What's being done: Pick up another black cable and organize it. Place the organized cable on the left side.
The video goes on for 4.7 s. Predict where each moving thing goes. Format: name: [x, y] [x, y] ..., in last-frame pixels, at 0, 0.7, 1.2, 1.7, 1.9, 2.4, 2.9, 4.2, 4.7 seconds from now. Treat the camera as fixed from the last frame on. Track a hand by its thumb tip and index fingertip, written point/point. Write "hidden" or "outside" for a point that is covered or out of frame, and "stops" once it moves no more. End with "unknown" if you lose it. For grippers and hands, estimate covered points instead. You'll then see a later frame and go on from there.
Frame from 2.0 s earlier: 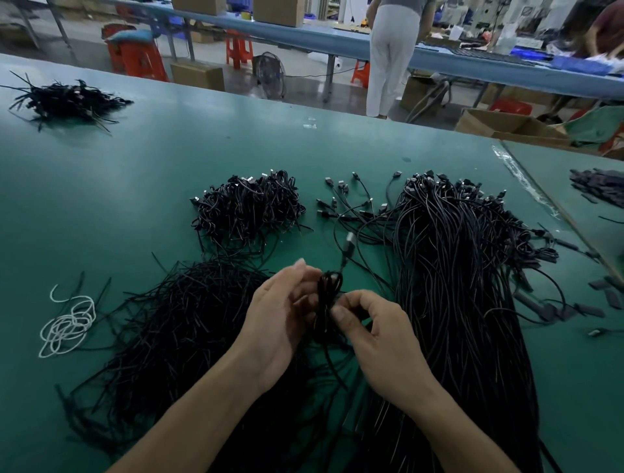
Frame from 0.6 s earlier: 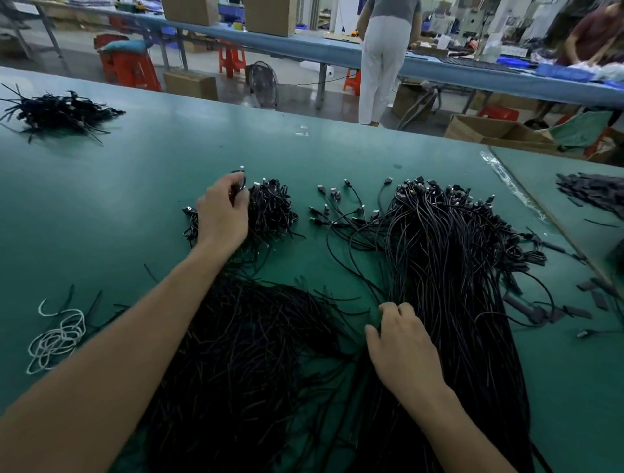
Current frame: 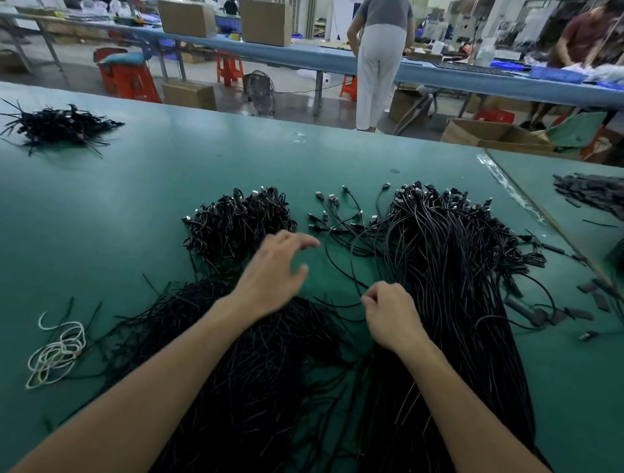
black USB cable: [363, 293] [313, 321] [368, 273] [345, 320] [348, 308] [323, 326] [300, 316] [321, 347] [322, 354]
left hand: [306, 265]/[318, 240] [287, 251]/[285, 258] [323, 282]/[316, 314] [339, 310]/[322, 349] [341, 312]/[308, 364] [328, 286]/[340, 325] [296, 249]/[339, 265] [340, 305]/[321, 371] [334, 304]/[360, 336]
right hand: [367, 295]/[365, 304] [347, 351]/[333, 372] [410, 304]/[414, 280] [356, 309]/[352, 322] [367, 291]/[363, 308] [327, 327]/[331, 342] [318, 337]/[304, 350] [330, 336]/[341, 338] [328, 323]/[333, 324]

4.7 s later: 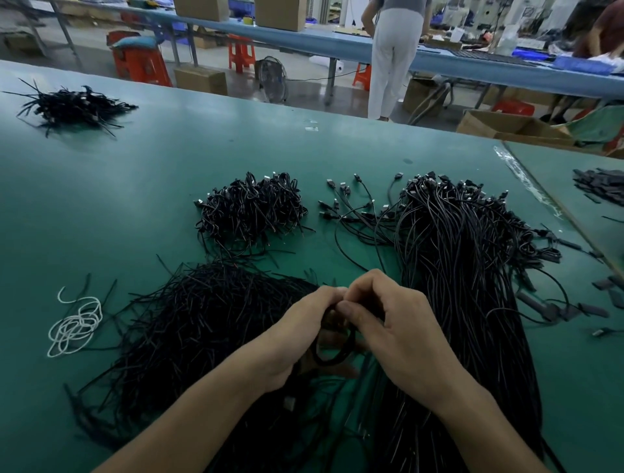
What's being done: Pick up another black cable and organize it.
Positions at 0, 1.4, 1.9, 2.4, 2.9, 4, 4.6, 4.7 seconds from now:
black USB cable: [331, 336] [321, 310] [311, 289] [312, 291] [310, 340] [336, 334] [348, 295] [339, 298]
left hand: [344, 289]/[370, 321] [324, 285]/[347, 301] [301, 256]/[343, 284] [299, 254]/[342, 281] [334, 310]/[333, 334] [344, 324]/[355, 330] [346, 292]/[343, 280] [329, 289]/[340, 270]
right hand: [338, 306]/[343, 307] [349, 290]/[349, 304] [332, 299]/[331, 300] [326, 307]/[320, 308] [331, 325]/[318, 324] [341, 310]/[340, 312] [352, 286]/[347, 299] [344, 293]/[340, 306]

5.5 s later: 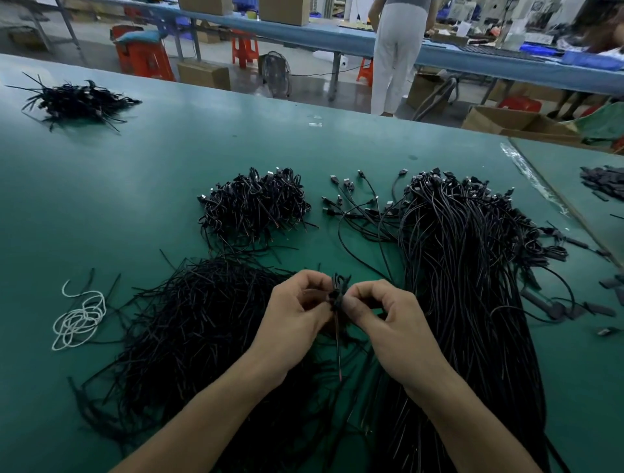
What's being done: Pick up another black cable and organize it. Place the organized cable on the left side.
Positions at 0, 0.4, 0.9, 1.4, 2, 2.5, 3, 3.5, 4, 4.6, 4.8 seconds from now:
black USB cable: [337, 299] [338, 306] [337, 302] [281, 219] [237, 186] hidden hidden hidden hidden hidden hidden
black USB cable: hidden hidden hidden hidden [405, 315] [331, 293] [356, 264] [369, 273] [333, 311] [334, 314] [319, 299]
left hand: [330, 301]/[335, 295] [330, 269]/[344, 297] [326, 294]/[335, 288] [293, 228]/[283, 216] [244, 184]/[230, 174] [353, 256]/[357, 266] [340, 273]/[308, 285] [350, 273]/[320, 327] [336, 274]/[351, 301] [334, 253]/[379, 267] [314, 241]/[343, 238]
right hand: [342, 298]/[342, 307] [342, 299]/[342, 309] [343, 296]/[342, 304] [375, 301]/[388, 282] [415, 319]/[417, 328] [335, 300]/[330, 321] [375, 312]/[392, 258] [411, 261]/[393, 267] [339, 313]/[335, 326] [351, 315]/[339, 333] [333, 324]/[337, 348]

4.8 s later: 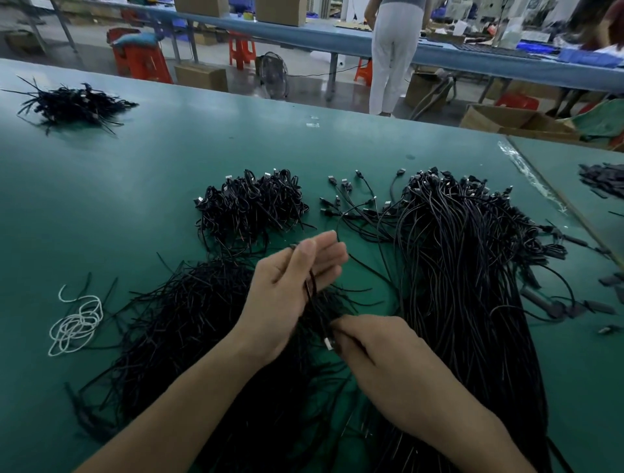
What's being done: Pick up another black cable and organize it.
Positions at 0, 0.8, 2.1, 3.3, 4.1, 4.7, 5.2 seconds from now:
black USB cable: [316, 302] [314, 314] [325, 327] [314, 316] [314, 311] [323, 341] [327, 347]
left hand: [310, 243]/[340, 240] [327, 266]/[345, 271] [326, 292]/[331, 348] [315, 288]/[337, 295] [318, 267]/[317, 324] [360, 381]/[346, 355] [343, 359]/[349, 352]
right hand: [331, 327]/[334, 351] [313, 337]/[314, 352] [340, 295]/[339, 309] [319, 308]/[298, 301] [329, 335]/[317, 331] [324, 336]/[325, 319] [328, 333]/[327, 333]

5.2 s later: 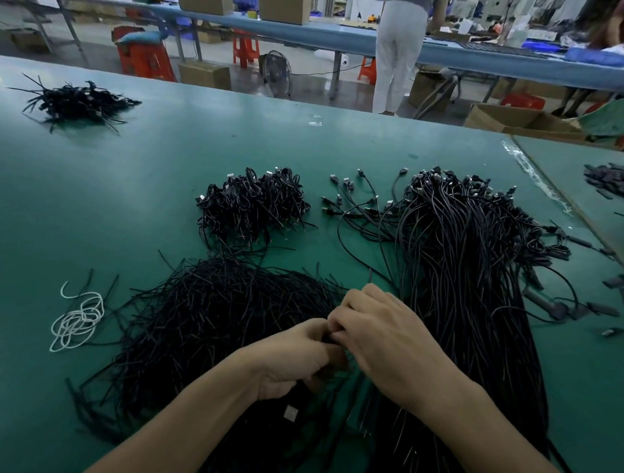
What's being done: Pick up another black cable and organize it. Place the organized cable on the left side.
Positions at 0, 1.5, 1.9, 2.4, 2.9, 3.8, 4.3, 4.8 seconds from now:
black USB cable: [327, 346] [338, 300] [337, 303] [262, 196] [242, 181] hidden hidden hidden
black USB cable: hidden hidden hidden hidden [386, 295] [356, 254] [350, 305] [338, 298]
left hand: [342, 358]/[349, 352] [343, 306]/[330, 297] [344, 313]/[329, 290] [270, 207]/[261, 196] [250, 174]/[240, 167] [323, 268]/[289, 290] [352, 303]/[316, 318] [334, 250]/[356, 293]
right hand: [327, 332]/[327, 332] [342, 296]/[341, 309] [343, 307]/[337, 322] [379, 299]/[379, 293] [393, 292]/[393, 298] [395, 306]/[397, 275] [353, 306]/[347, 308] [336, 304]/[332, 323]

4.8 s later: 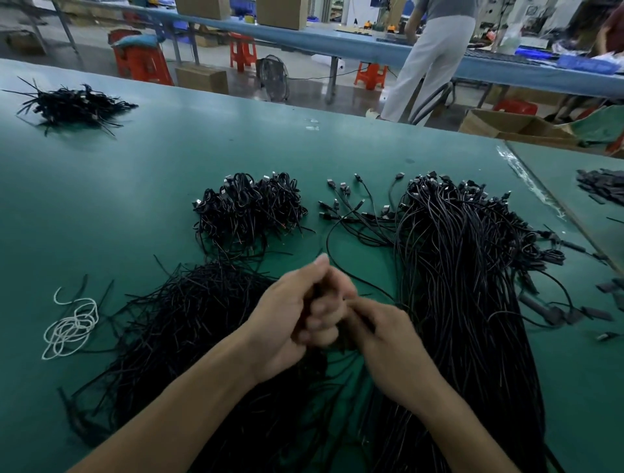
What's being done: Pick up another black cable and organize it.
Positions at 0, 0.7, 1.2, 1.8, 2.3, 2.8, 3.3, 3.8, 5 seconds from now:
black USB cable: [336, 304] [325, 298] [337, 319] [305, 301] [329, 341] [339, 331] [311, 278] [275, 253] [283, 257]
left hand: [332, 256]/[354, 299] [345, 266]/[330, 316] [345, 284]/[358, 308] [303, 241]/[333, 272] [346, 300]/[336, 359] [353, 301]/[326, 357] [314, 241]/[325, 297] [271, 217]/[289, 266] [286, 227]/[304, 266]
right hand: [334, 309]/[330, 329] [352, 276]/[342, 294] [335, 329]/[344, 344] [323, 324]/[314, 342] [334, 333]/[337, 336] [346, 325]/[343, 332] [368, 257]/[352, 266] [328, 330]/[332, 333] [345, 299]/[347, 315]

